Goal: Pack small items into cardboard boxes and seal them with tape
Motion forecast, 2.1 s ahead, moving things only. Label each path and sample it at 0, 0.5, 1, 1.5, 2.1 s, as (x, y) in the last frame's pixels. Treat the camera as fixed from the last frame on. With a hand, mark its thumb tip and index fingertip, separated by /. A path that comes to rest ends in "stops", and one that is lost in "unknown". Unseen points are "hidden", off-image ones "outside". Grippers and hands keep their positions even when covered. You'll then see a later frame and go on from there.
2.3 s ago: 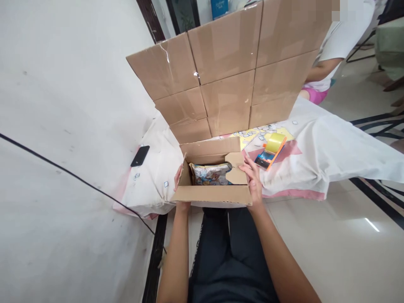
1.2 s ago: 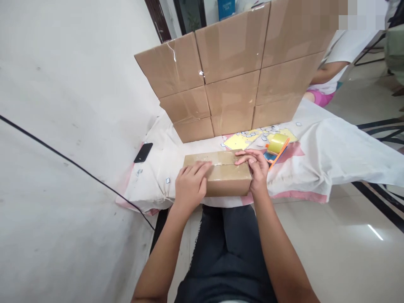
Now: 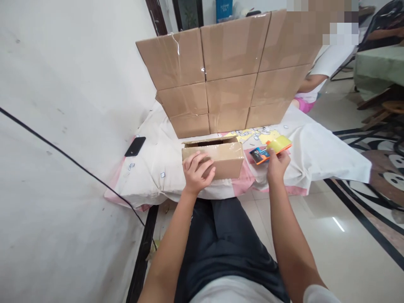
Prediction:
orange tape dispenser with tape roll: (270, 150) (272, 153) (264, 161) (258, 170) (263, 170)
left hand: (213, 168)/(214, 163) (226, 167)/(226, 159) (248, 187)/(246, 171) (248, 184)/(246, 174) (243, 193)/(249, 191)
right hand: (270, 148)/(269, 148) (274, 153)/(277, 135) (257, 162)/(270, 145) (264, 160)/(257, 149) (277, 161)/(261, 148)

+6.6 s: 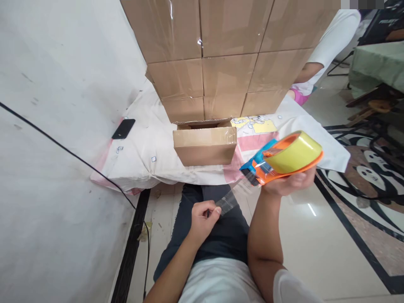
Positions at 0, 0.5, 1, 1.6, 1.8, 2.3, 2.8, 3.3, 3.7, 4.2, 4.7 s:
orange tape dispenser with tape roll: (283, 158) (287, 163) (290, 166) (234, 150) (219, 146) stops
strip of clear tape: (228, 200) (231, 200) (175, 182) (145, 193) (144, 194) (162, 197) (186, 183) (212, 116) (208, 114) (210, 127) (207, 135)
left hand: (220, 207)/(216, 219) (221, 200)/(217, 211) (177, 185)/(175, 194) (141, 194)/(144, 202) (133, 200)/(139, 207) (151, 205)/(155, 213) (178, 190)/(179, 200) (175, 151)/(180, 139) (202, 144)/(199, 124) (201, 149)/(200, 131) (206, 151)/(199, 131)

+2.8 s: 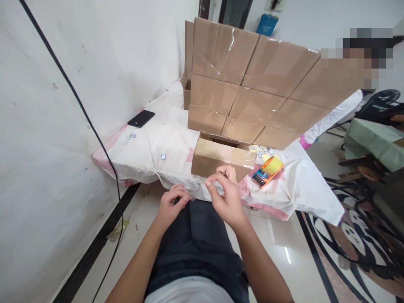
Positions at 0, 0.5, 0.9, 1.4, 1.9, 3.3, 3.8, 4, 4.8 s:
small cardboard box: (222, 158) (224, 158) (225, 157) (222, 158) (222, 155) (224, 156) (224, 157) (225, 156) (355, 185)
strip of clear tape: (198, 190) (250, 137) (242, 133) (238, 145) (231, 151) (227, 148) (225, 148) hidden hidden
left hand: (187, 195)/(183, 205) (196, 156)/(204, 146) (220, 157)/(223, 138) (218, 161)/(222, 144) (222, 164)/(221, 143) (221, 159)/(214, 139) (221, 159)/(217, 141) (220, 159)/(221, 148) (203, 172)/(201, 172)
right hand: (207, 182)/(205, 185) (249, 137)/(253, 139) (235, 144)/(246, 137) (228, 154)/(238, 147) (225, 157)/(233, 151) (223, 139)/(228, 144) (227, 140)/(238, 139) (240, 148)/(244, 142) (326, 209)/(399, 220)

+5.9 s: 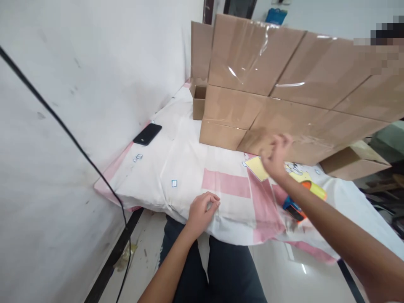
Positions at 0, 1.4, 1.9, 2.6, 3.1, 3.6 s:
small cardboard box: (199, 102) (228, 160) (227, 157) (223, 152) (221, 163) (225, 163)
small yellow carton: hidden (205, 97) (197, 91) (178, 78) (239, 171) (244, 165)
left hand: (218, 201)/(215, 207) (159, 130)/(161, 133) unknown
right hand: (263, 151)/(270, 136) (247, 175)/(248, 173) unknown

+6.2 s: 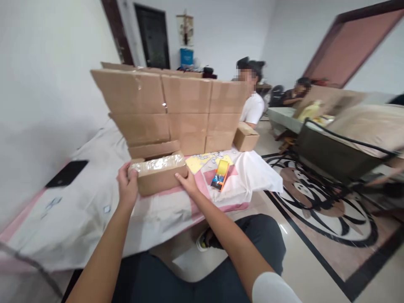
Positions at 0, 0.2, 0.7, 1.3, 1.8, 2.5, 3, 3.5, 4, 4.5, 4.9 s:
small cardboard box: (159, 170) (160, 169) (162, 164) (169, 163) (172, 165) (172, 164) (169, 165) (165, 165) stops
left hand: (135, 171)/(130, 163) (134, 171)/(134, 165) (149, 229)/(154, 226) (167, 233)/(173, 236) (181, 243)/(180, 247) (180, 240)/(177, 244) (134, 168)/(133, 158) (137, 166)/(145, 165) (144, 168)/(147, 170) stops
right hand: (176, 174)/(180, 165) (176, 174)/(179, 164) (177, 171)/(180, 158) (180, 161)/(182, 154) (184, 170)/(180, 160) (183, 170)/(178, 163) (183, 172)/(176, 163) (184, 173)/(184, 156) (183, 171)/(180, 162) stops

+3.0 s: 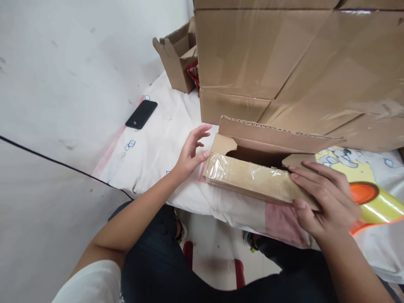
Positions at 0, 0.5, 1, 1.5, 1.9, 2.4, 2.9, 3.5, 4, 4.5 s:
orange tape dispenser with tape roll: (372, 206) (372, 206) (372, 206) (372, 206) (372, 206) (372, 206) (357, 214) (338, 223) (319, 240) outside
small cardboard box: (265, 165) (264, 169) (259, 166) (260, 166) (257, 165) (259, 171) (255, 175) (287, 197) stops
left hand: (208, 150)/(208, 126) (216, 153)/(226, 150) (224, 157)/(226, 159) (219, 158)/(223, 162) (220, 157)/(222, 163) (217, 159)/(225, 159) (223, 184)/(226, 164) (298, 251)/(318, 265) (316, 266)/(307, 259) outside
right hand: (294, 195)/(291, 176) (293, 198)/(328, 175) (299, 197)/(297, 174) (297, 194)/(292, 176) (297, 193)/(292, 176) (313, 187)/(299, 169) outside (342, 234)/(334, 221) (337, 254)/(319, 234) outside/(400, 229)

